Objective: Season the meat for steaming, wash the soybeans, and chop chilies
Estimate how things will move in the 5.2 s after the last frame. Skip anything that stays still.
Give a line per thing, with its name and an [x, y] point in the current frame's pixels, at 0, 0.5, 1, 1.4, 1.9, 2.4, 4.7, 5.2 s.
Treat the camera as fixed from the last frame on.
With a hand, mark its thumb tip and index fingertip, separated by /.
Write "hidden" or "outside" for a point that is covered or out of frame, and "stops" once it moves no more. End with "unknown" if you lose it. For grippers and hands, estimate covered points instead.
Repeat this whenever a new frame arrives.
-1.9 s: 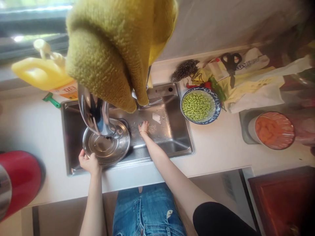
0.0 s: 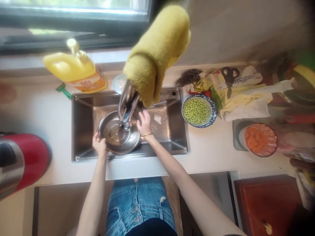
steel pot with red exterior: [119, 132] [108, 131] [122, 129] [120, 130] [114, 131] [110, 133] [89, 127] [97, 131]
left hand: [105, 139]/[98, 132] [94, 143]/[87, 137] [106, 136]/[102, 129] [109, 135]/[106, 128] [105, 136]/[101, 128] [103, 137]/[99, 129] [85, 139]/[86, 134] [90, 138]/[89, 131]
right hand: [138, 121]/[138, 115] [135, 122]/[133, 118] [128, 125]/[130, 118] [124, 121]/[128, 118] [124, 133]/[122, 133] [115, 143]/[115, 144] [123, 127]/[122, 131] [157, 129]/[155, 130]

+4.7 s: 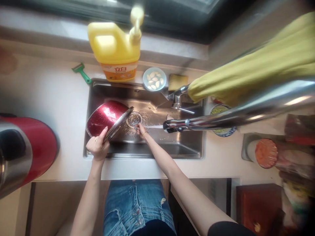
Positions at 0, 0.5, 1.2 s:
steel pot with red exterior: [109, 121] [118, 126] [149, 129]
left hand: [104, 134]/[105, 129] [111, 133]/[110, 125] [135, 131]/[130, 124]
right hand: [136, 124]/[135, 128] [179, 132]/[176, 132] unknown

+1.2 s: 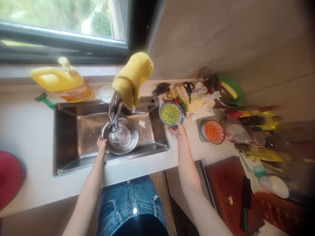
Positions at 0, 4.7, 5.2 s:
left hand: [106, 141]/[103, 135] [112, 141]/[115, 132] [112, 142]/[116, 133]

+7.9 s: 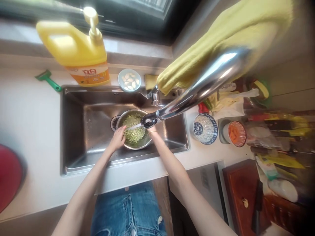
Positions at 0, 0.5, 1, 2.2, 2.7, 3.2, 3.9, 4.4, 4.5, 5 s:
steel pot with red exterior: [135, 129] [138, 129] stops
green soybeans: [134, 131] [134, 131] [134, 131] hidden [137, 138] [143, 134] [153, 133] [156, 133] [155, 134] [203, 131]
left hand: [125, 136]/[126, 125] [124, 131]/[115, 120] [127, 134]/[119, 123] unknown

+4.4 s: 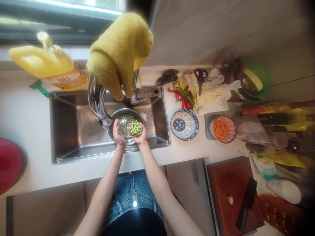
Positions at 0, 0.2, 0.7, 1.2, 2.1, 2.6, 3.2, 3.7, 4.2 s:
green soybeans: [135, 129] [134, 130] [178, 126] [181, 123] stops
left hand: [114, 126]/[116, 119] [116, 127]/[116, 120] [119, 128]/[119, 124] [121, 128]/[121, 124] [126, 121]/[126, 121] unknown
right hand: [138, 123]/[136, 122] [137, 124]/[136, 123] [182, 122]/[180, 120] [182, 122]/[183, 119] [129, 124]/[128, 124] unknown

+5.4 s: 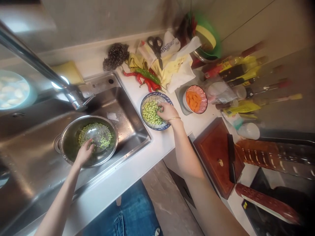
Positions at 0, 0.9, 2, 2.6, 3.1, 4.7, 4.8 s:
steel pot with red exterior: [89, 141] [89, 141] [89, 141] [92, 140] [95, 135] [94, 143] [94, 145]
left hand: [93, 144]/[93, 139] [97, 142]/[97, 139] [104, 143]/[100, 133] [70, 152]/[59, 144] [75, 148]/[60, 136] [74, 161]/[35, 146] [71, 165]/[28, 151]
right hand: [159, 112]/[156, 107] [159, 106]/[158, 105] [101, 141]/[98, 135] [108, 138]/[104, 137] [91, 142]/[89, 141] [116, 117]/[113, 120] [117, 118]/[115, 118]

